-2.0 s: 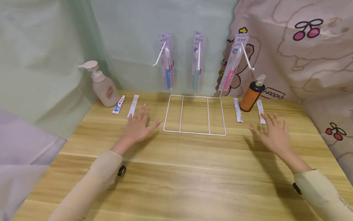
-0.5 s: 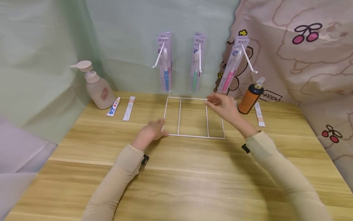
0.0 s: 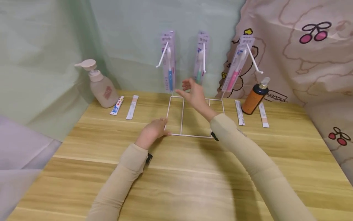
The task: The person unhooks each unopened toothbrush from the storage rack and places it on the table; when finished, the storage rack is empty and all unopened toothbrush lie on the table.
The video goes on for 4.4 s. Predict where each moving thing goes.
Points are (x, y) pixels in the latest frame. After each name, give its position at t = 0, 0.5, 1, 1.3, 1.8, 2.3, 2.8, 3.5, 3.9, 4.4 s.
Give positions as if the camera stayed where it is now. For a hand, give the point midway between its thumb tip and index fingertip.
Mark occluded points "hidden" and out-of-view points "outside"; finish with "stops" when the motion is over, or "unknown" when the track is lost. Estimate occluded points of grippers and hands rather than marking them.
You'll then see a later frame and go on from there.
packaged blue toothbrush: (169, 63) (169, 63) (172, 62) (174, 65) (175, 78) (174, 87) (171, 95) (173, 109) (184, 140) (191, 168)
right hand: (173, 86) (162, 75) (166, 77) (173, 83) (175, 94) (176, 102) (174, 112) (171, 127) (180, 151) (186, 171)

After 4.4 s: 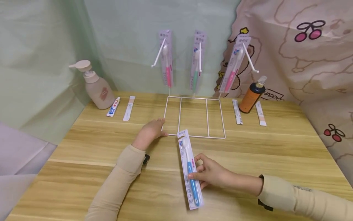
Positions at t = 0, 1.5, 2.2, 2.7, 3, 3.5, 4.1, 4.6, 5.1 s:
packaged blue toothbrush: (190, 169) (166, 177) stops
packaged pink toothbrush: (167, 60) (167, 60) (167, 60) (167, 60) (167, 60) (167, 60) (158, 58) (164, 63) (166, 69)
right hand: (185, 171) (164, 189) (182, 156) (175, 117) (169, 101) (163, 86) (161, 84) (166, 90) (174, 96)

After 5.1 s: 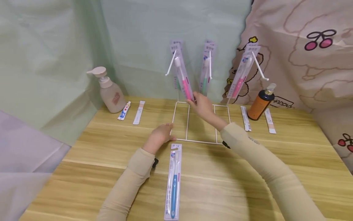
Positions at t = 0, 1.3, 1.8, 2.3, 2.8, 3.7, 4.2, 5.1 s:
packaged pink toothbrush: (183, 76) (176, 101) (170, 108) (180, 116) (206, 149) (201, 176) (197, 179) (194, 180)
right hand: (183, 100) (179, 130) (170, 142) (176, 151) (200, 182) (197, 201) (196, 205) (196, 207)

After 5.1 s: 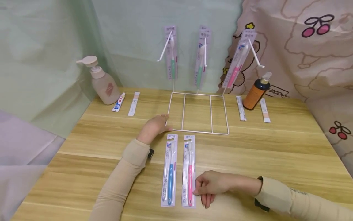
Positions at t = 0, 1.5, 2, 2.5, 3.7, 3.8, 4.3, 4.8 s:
packaged green toothbrush: (172, 54) (172, 54) (172, 54) (172, 54) (172, 57) (173, 58) (174, 64) (175, 75)
right hand: (191, 196) (177, 106) (169, 86) (167, 76) (168, 79) (168, 81) (174, 90) (178, 100)

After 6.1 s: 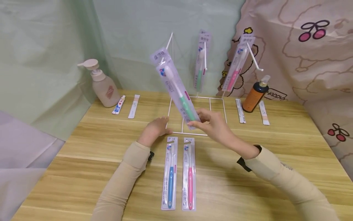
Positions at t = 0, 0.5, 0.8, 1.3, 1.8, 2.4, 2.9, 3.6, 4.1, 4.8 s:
packaged green toothbrush: (176, 90) (195, 115) (201, 137) (216, 164) (215, 173) (207, 174) (203, 176) (201, 174) stops
right hand: (184, 122) (198, 146) (205, 164) (221, 189) (216, 196) (206, 201) (201, 204) (201, 202) (207, 180) (209, 115)

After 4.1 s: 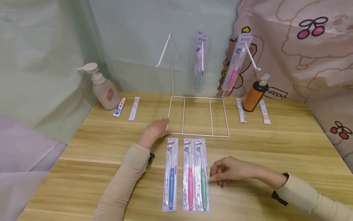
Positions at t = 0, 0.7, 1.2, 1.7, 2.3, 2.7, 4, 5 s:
packaged green toothbrush: (200, 63) (200, 63) (200, 63) (200, 63) (198, 65) (200, 67) (200, 86) (202, 101)
right hand: (207, 181) (209, 115) (199, 91) (192, 87) (187, 86) (190, 89) (190, 108) (193, 127)

